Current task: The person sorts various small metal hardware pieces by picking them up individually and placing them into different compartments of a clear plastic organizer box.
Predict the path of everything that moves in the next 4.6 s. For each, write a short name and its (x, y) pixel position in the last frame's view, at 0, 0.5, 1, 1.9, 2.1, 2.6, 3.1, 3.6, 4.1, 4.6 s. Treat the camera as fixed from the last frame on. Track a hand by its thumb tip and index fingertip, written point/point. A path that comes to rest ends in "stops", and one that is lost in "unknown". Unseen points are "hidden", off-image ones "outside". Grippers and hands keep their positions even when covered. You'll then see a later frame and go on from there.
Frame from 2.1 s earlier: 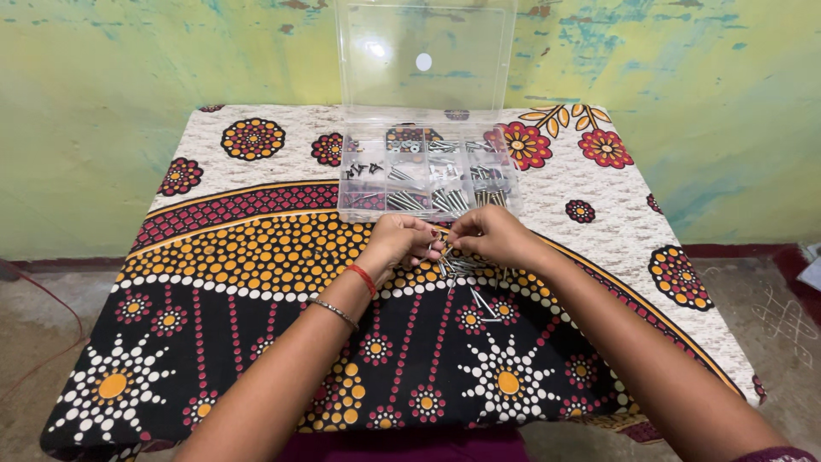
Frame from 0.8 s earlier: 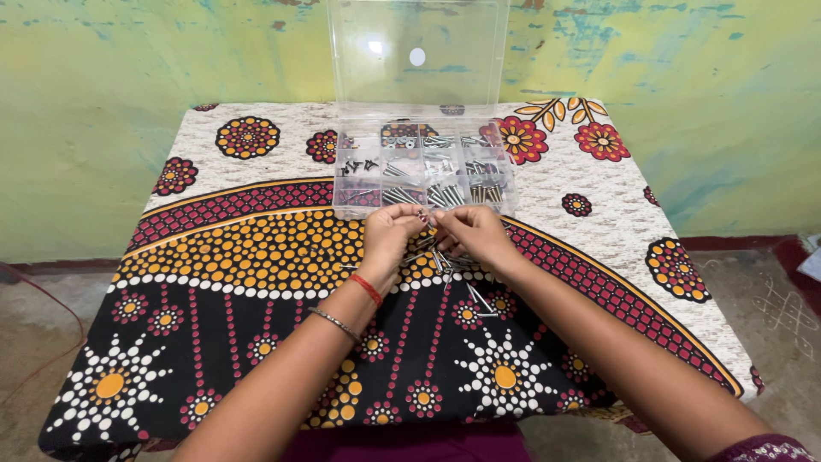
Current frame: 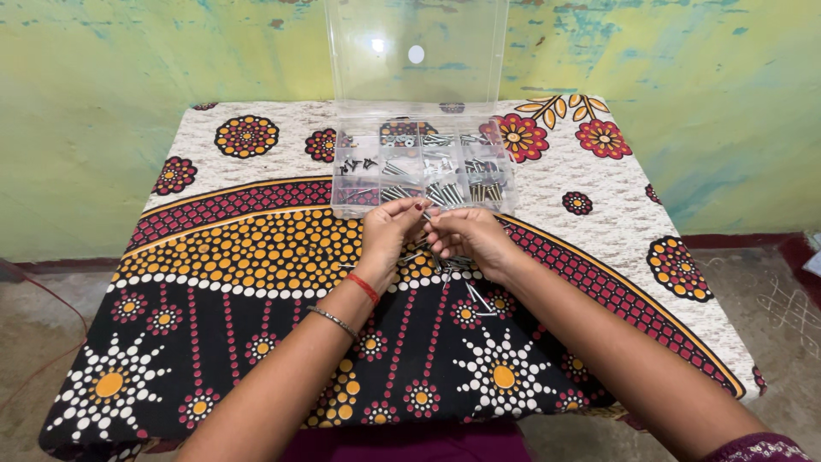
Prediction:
small silver screws: (426, 214) (455, 167) (509, 123) hidden hidden hidden hidden hidden hidden hidden
left hand: (419, 205)/(427, 202) (451, 154)/(457, 150) (456, 128)/(458, 120) (437, 169)/(445, 165) (437, 212)/(442, 216) (415, 244)/(417, 236) (427, 239)/(428, 245) (423, 232)/(431, 227) (412, 225)/(422, 218) (415, 234)/(425, 225)
right hand: (438, 220)/(429, 223) (469, 165)/(461, 173) (515, 128)/(509, 136) (483, 180)/(479, 182) (474, 219)/(469, 219) (445, 248)/(444, 239) (454, 256)/(460, 250) (447, 263)/(462, 255) (455, 245)/(461, 253) (473, 241)/(478, 240)

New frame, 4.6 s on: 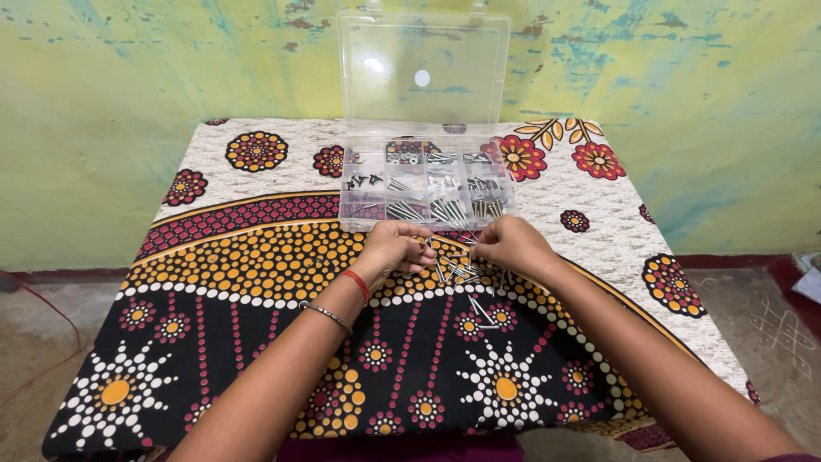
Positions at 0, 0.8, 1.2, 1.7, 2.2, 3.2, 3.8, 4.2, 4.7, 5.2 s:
thin silver nails: (426, 244) (426, 243) (428, 241) (437, 243) (427, 250) (428, 196) (439, 152) (414, 167) (364, 198) hidden
thin silver nail: hidden hidden hidden hidden hidden hidden hidden (360, 277) (360, 277) (368, 251)
left hand: (420, 244)/(429, 236) (424, 238)/(427, 240) (423, 237)/(430, 241) (426, 239)/(432, 242) (425, 240)/(435, 243) (427, 198)/(431, 194) (437, 144)/(440, 146) (404, 163)/(410, 162) (358, 177)/(366, 184) (379, 219)/(385, 228)
right hand: (476, 252)/(480, 252) (463, 269)/(464, 264) (473, 271)/(469, 265) (452, 259)/(449, 256) (439, 246)/(436, 238) (436, 207)/(426, 209) (446, 156)/(441, 163) (420, 176)/(420, 181) (379, 207)/(377, 203) (368, 274)/(376, 273)

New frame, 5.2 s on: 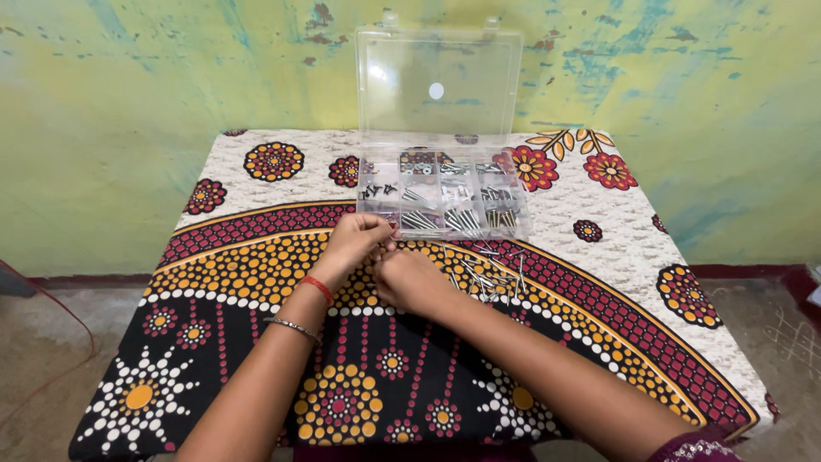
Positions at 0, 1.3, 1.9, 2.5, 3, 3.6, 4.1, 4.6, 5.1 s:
thin silver nail: (380, 261) (409, 255) (417, 256) (416, 249) (415, 246) (432, 247) (429, 247) (427, 249) (412, 210)
left hand: (392, 229)/(397, 238) (404, 250)/(410, 250) (410, 255)/(414, 253) (412, 248)/(414, 239) (410, 244)/(413, 244) (420, 252)/(426, 240) (423, 247)/(428, 244) (426, 243)/(434, 244) (408, 212)/(410, 212)
right hand: (381, 284)/(389, 282) (439, 285)/(443, 280) (442, 268)/(444, 263) (437, 275)/(444, 269) (429, 272)/(433, 270) (445, 255)/(445, 247) (437, 252)/(434, 243) (436, 241)/(431, 233) (419, 211)/(417, 203)

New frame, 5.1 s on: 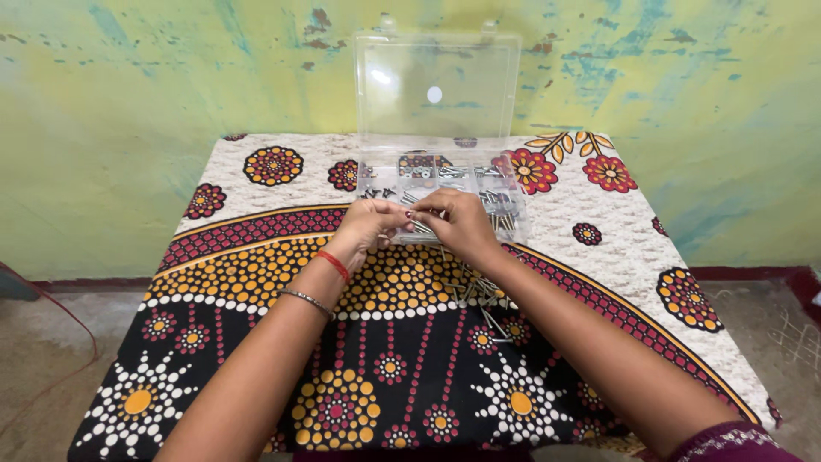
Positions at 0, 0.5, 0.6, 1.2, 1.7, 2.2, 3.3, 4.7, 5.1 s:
left hand: (407, 218)/(409, 218) (361, 196)/(366, 190) (361, 199)/(365, 195) (406, 219)/(413, 224) (429, 265)/(435, 266) (441, 286)/(439, 275) (435, 245)/(435, 246) (437, 256)/(446, 262) (437, 255)/(445, 257)
right hand: (417, 217)/(414, 209) (396, 205)/(397, 202) (394, 210)/(396, 207) (431, 233)/(428, 230) (454, 261)/(436, 253) (462, 264)/(457, 261) (462, 282)/(469, 278) (454, 255)/(459, 206) (449, 254)/(455, 202)

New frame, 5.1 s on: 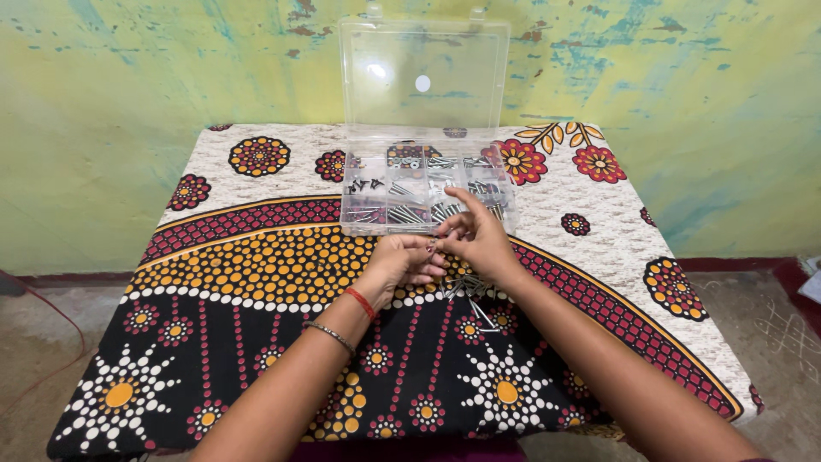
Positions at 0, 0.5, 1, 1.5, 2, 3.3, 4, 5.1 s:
short silver screws: (432, 245) (455, 180) (485, 149) (483, 148) hidden hidden hidden hidden
small silver bolts: hidden hidden hidden hidden hidden hidden (454, 244) (427, 253)
left hand: (429, 246)/(437, 249) (450, 185)/(456, 177) (484, 141)/(487, 145) (473, 149)/(474, 140) (469, 176)/(475, 174) (460, 279)/(458, 270) (440, 250)/(449, 243) (426, 245)/(431, 245)
right hand: (440, 246)/(446, 193) (462, 190)/(449, 194) (490, 152)/(489, 154) (487, 149)/(492, 146) (493, 173)/(495, 168) (477, 266)/(481, 264) (474, 259)/(469, 249) (466, 269)/(466, 262)

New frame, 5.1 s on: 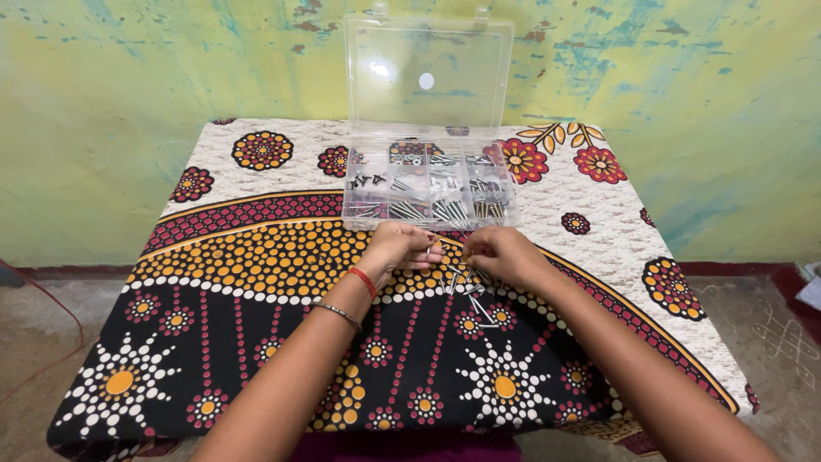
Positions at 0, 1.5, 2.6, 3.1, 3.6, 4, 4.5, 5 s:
small silver bolts: (430, 246) (427, 242) (434, 244) (442, 242) (436, 242) (438, 226) (457, 172) (484, 148)
left hand: (429, 238)/(434, 239) (424, 236)/(430, 236) (431, 239)/(434, 238) (435, 234)/(442, 234) (432, 244)/(441, 226) (441, 229)/(444, 214) (450, 176)/(456, 170) (449, 156)/(456, 147)
right hand: (469, 263)/(469, 255) (459, 262)/(456, 254) (456, 254)/(461, 258) (449, 236)/(446, 231) (442, 241)/(440, 235) (447, 230)/(442, 225) (463, 168)/(462, 169) (492, 147)/(492, 147)

